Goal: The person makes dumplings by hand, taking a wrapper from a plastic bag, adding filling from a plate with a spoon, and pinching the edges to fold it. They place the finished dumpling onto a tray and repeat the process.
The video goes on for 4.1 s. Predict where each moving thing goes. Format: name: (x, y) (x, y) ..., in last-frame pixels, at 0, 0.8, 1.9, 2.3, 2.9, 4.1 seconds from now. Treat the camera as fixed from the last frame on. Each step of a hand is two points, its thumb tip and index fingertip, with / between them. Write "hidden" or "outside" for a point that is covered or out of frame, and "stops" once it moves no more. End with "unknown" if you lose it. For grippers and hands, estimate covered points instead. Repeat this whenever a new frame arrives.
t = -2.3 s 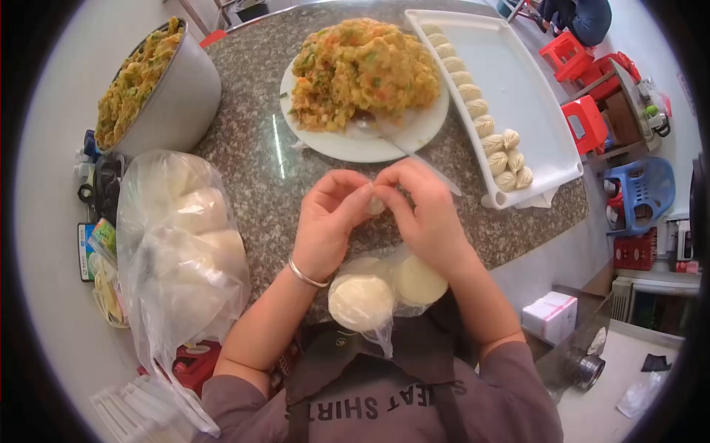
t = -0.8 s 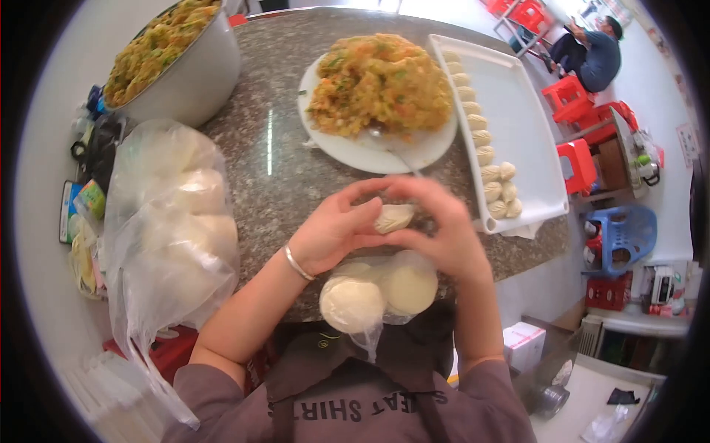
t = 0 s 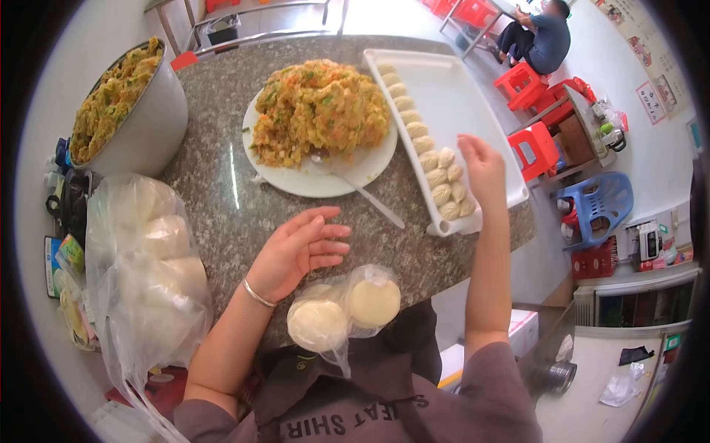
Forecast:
dumpling wrapper: hidden (364, 298) (317, 225) (309, 213) (301, 212) (290, 212)
metal spoon: (357, 189) (357, 189) (336, 177) (346, 188) (329, 215) (321, 216)
left hand: (316, 218)/(336, 212) (356, 282)/(357, 278) (304, 218)/(318, 208) (287, 206)/(308, 199) (281, 203)/(298, 195) (267, 205)/(288, 196)
right hand: (456, 144)/(455, 147) (383, 298)/(385, 294) (362, 195)/(350, 182) (372, 205)/(362, 192) (362, 240)/(350, 226) (355, 239)/(344, 223)

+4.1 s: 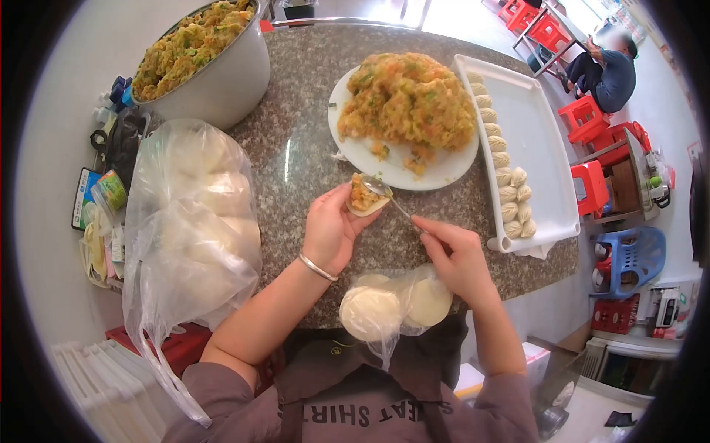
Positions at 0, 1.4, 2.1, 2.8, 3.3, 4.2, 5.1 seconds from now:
dumpling wrapper: (367, 196) (408, 209) (411, 207) (412, 212) (416, 221) (413, 219) (407, 221)
metal spoon: (399, 207) (441, 181) stops
left hand: (346, 184)/(367, 180) (406, 225)/(407, 186) (402, 220)/(406, 203) (402, 223)/(403, 204) (405, 230)/(411, 213) (403, 230)/(406, 209) (403, 223)/(395, 202)
right hand: (428, 237)/(420, 218) (431, 216)/(429, 202) (426, 218)/(428, 209) (430, 219)/(435, 213) (433, 218)/(436, 215) (430, 218)/(434, 213) (426, 224)/(429, 219)

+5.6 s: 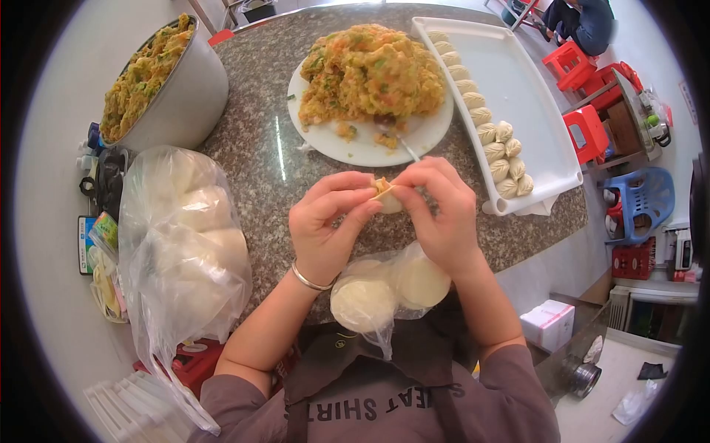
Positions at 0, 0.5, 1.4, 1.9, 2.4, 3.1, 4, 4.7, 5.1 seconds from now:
dumpling wrapper: (385, 196) (391, 196) (390, 200) (392, 201) (396, 198) (395, 208) (394, 209) (391, 212) (383, 207)

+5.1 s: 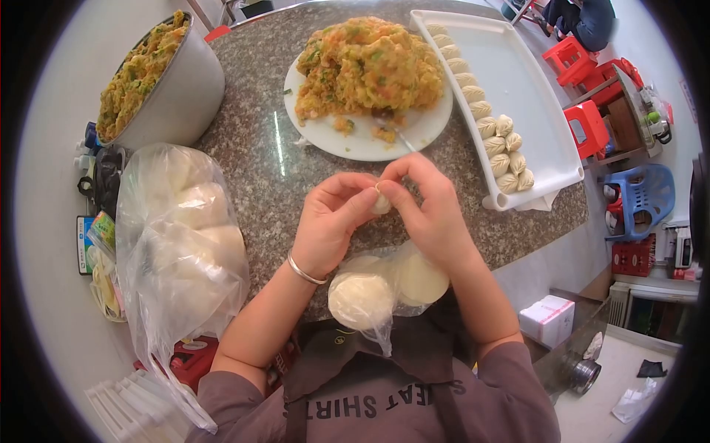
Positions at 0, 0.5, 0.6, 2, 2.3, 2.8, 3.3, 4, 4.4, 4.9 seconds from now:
dumpling wrapper: (380, 203) (380, 200) (382, 199) (358, 197) (344, 200) (371, 200) (383, 221) (501, 109) stops
left hand: (370, 192)/(372, 182) (370, 193)/(380, 181) (367, 192)/(383, 180) (347, 183)/(355, 166) (336, 178)/(341, 167) (368, 186)/(372, 165) (370, 193)/(380, 173) (352, 173)/(372, 170) (358, 175)/(373, 172) (377, 195)/(389, 179)

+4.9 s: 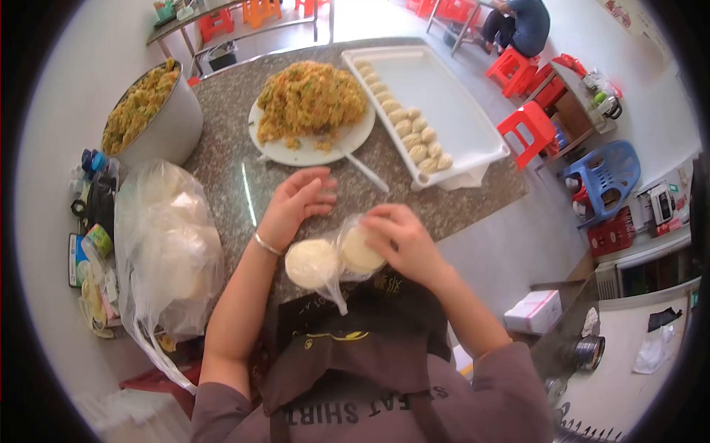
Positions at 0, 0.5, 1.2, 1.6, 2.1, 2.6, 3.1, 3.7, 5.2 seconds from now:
dumpling wrapper: (362, 248) (364, 247) (348, 222) (310, 182) (306, 187) (301, 183) (291, 177) (284, 173) (276, 170)
metal spoon: (357, 164) (357, 164) (357, 164) (336, 144) (313, 151) (327, 150) (327, 151) (315, 166) (313, 162)
left hand: (315, 180)/(325, 172) (338, 209)/(345, 228) (331, 217)/(342, 209) (294, 171)/(304, 168) (294, 174)/(307, 170) (283, 175)/(300, 170) (270, 166)/(290, 162) (261, 166)/(282, 160) (256, 162)/(274, 154)
right hand: (370, 247)/(368, 230) (375, 233)/(376, 225) (360, 199)/(360, 188) (353, 155)/(347, 144) (328, 163)/(319, 154) (340, 157)/(331, 150) (339, 165)/(328, 152) (344, 186)/(330, 169) (346, 175)/(330, 161)

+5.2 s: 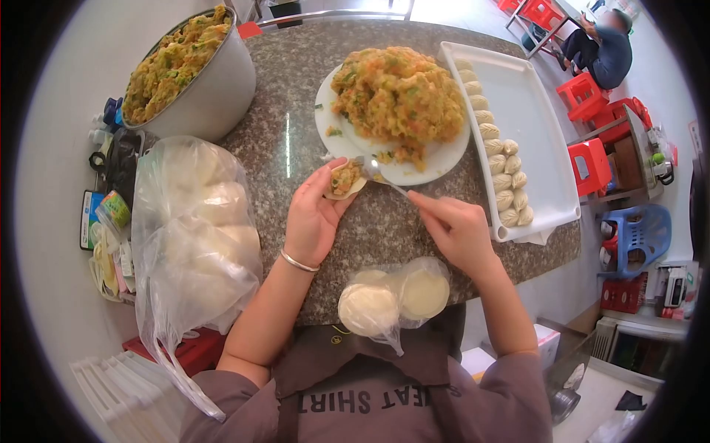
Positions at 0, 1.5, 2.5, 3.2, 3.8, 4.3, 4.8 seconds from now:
dumpling wrapper: (345, 181) (389, 207) (389, 213) (388, 216) (390, 215) (398, 214) (385, 212)
metal spoon: (395, 187) (412, 171) stops
left hand: (323, 170)/(346, 161) (385, 224)/(387, 201) (387, 225)/(386, 209) (389, 225)/(371, 176) (387, 225)/(376, 189) (386, 221)/(388, 211) (381, 217)/(379, 209)
right hand: (429, 214)/(416, 194) (406, 202)/(404, 199) (404, 209)/(405, 203) (407, 214)/(410, 207) (410, 215)/(413, 209) (409, 212)/(413, 208) (398, 214)/(404, 210)

